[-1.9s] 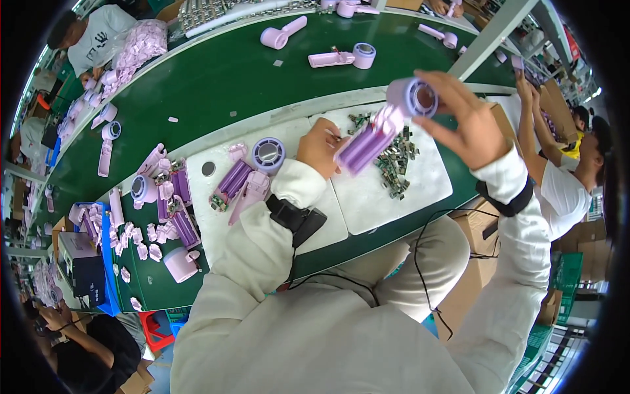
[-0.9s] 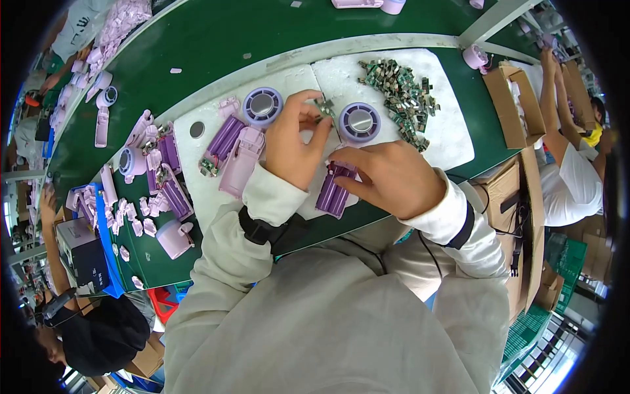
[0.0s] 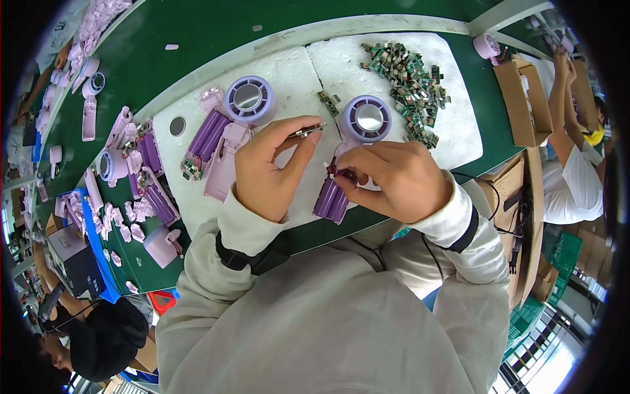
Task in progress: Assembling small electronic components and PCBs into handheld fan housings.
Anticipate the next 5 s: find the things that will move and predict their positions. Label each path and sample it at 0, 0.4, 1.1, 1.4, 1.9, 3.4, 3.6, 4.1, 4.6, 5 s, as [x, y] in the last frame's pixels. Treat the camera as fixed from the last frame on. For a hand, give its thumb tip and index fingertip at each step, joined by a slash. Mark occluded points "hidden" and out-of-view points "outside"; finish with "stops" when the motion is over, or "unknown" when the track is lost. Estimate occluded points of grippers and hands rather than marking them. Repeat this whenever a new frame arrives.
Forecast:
small green circuit board: [308, 130] [314, 132] [301, 130] [301, 130] [303, 136] [317, 146] [317, 146] [318, 148] [314, 146] [306, 128]
left hand: [315, 144]/[316, 121] [321, 147]/[321, 125] [313, 144]/[309, 124] [311, 142]/[307, 123] [314, 146]/[309, 126] [329, 163]/[329, 137] [327, 164]/[327, 139] [329, 163]/[328, 137] [327, 162]/[325, 136] [318, 145]/[313, 117]
right hand: [350, 183]/[342, 170] [343, 198]/[339, 186] [347, 177]/[339, 166] [340, 172]/[335, 160] [335, 154]/[335, 146] [348, 155]/[336, 145] stops

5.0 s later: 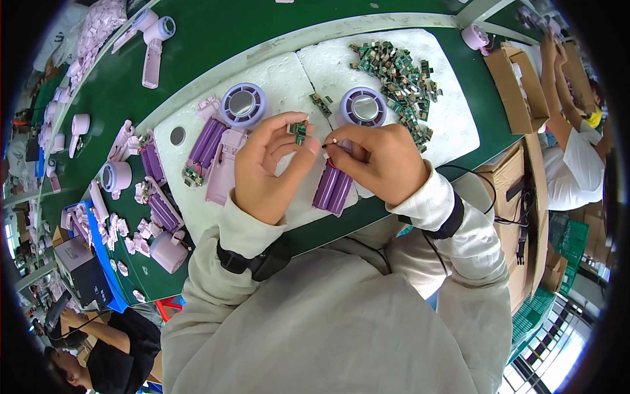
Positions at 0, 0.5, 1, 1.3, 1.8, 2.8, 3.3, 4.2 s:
lilac fan housing with purple batteries: [346, 150] [350, 150] [350, 146] [349, 142] [346, 140] [343, 128] [344, 128] [346, 122]
small green circuit board: [298, 131] [319, 139] [319, 139] [325, 140] [330, 154] [321, 140] [322, 140] [327, 131]
left hand: [311, 147]/[305, 120] [317, 152]/[319, 129] [315, 150]/[319, 130] [315, 152]/[322, 133] [318, 164]/[329, 146] [314, 149]/[319, 130] stops
right hand: [337, 154]/[333, 144] [342, 149]/[341, 139] [340, 148]/[340, 138] [343, 148]/[342, 138] [346, 158]/[343, 146] [343, 145]/[341, 136] [343, 141]/[340, 128] [349, 142]/[345, 132]

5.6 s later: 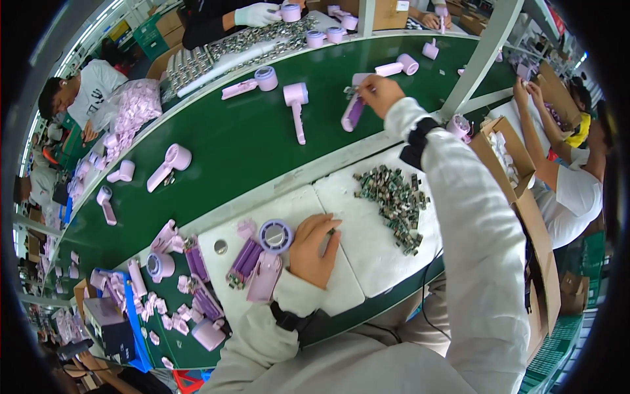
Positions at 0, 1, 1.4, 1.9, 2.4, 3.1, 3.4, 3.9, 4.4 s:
lilac fan housing with purple batteries: [356, 101] [350, 113] stops
pink fan housing with wired board: [398, 67] [379, 106] [377, 262] [352, 251] [340, 249] [301, 110] stops
pink fan housing with empty handle: [296, 108] [296, 108] [296, 108] [296, 108] [296, 108] [351, 97] [326, 174] [317, 269] [337, 249]
small green circuit board: hidden hidden [350, 251] [319, 248] [307, 248] [308, 255] [306, 255] [312, 262] [346, 285]
left hand: [335, 239]/[335, 224] [337, 256]/[332, 250] [340, 260]/[343, 252] [318, 257]/[315, 241] [308, 259]/[302, 244] [310, 264]/[305, 249] [310, 264]/[305, 249] [314, 272]/[312, 256] [345, 293]/[350, 282]
right hand: [355, 93]/[357, 91] [426, 105]/[422, 112] [389, 284]/[398, 284] [362, 261]/[354, 244] [343, 225]/[321, 197] [358, 113]/[365, 102] [364, 183]/[363, 172] [338, 278]/[331, 267] [342, 256]/[333, 247]

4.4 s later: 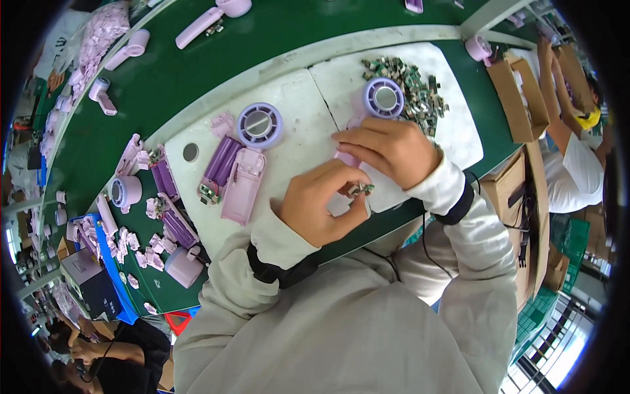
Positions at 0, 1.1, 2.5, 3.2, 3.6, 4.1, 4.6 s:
pink fan housing with empty handle: [362, 128] [351, 132] [367, 151] [363, 146] [369, 133] [367, 144] [359, 171]
small green circuit board: [360, 189] [325, 139] [343, 149] [338, 147] [342, 134] [341, 147] [340, 173]
left hand: [357, 201]/[366, 185] [332, 162]/[329, 142] [332, 158]/[338, 139] [333, 157]/[337, 136] [335, 150]/[334, 131] [335, 161]/[337, 144] [332, 182]/[333, 166]
right hand: [356, 150]/[344, 137] [343, 135]/[338, 124] [361, 152]/[355, 140] [360, 147]/[351, 134] [372, 146]/[365, 131] [370, 161]/[364, 148] [363, 175]/[361, 166]

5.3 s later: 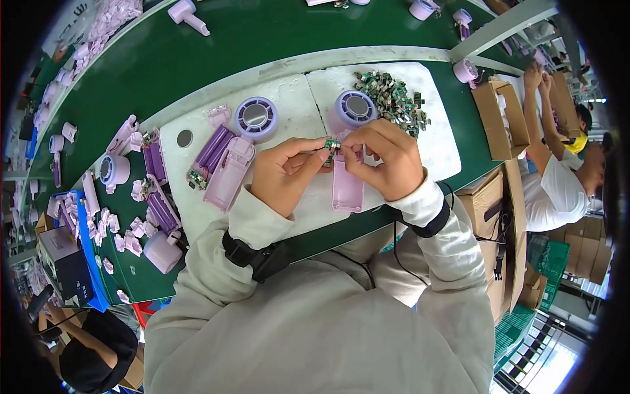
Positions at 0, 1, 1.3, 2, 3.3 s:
pink fan housing with empty handle: [350, 148] [362, 130] [367, 127] [366, 130] [413, 5]
small green circuit board: [332, 146] [339, 129] [342, 126] [343, 122] hidden
left hand: [324, 157]/[330, 142] [331, 144]/[332, 129] [330, 141]/[337, 121] [343, 142]/[334, 109] [380, 112]/[379, 81]
right hand: [351, 153]/[352, 145] [359, 140]/[363, 132] [351, 138]/[359, 134] [358, 124]/[361, 119] [420, 11]/outside

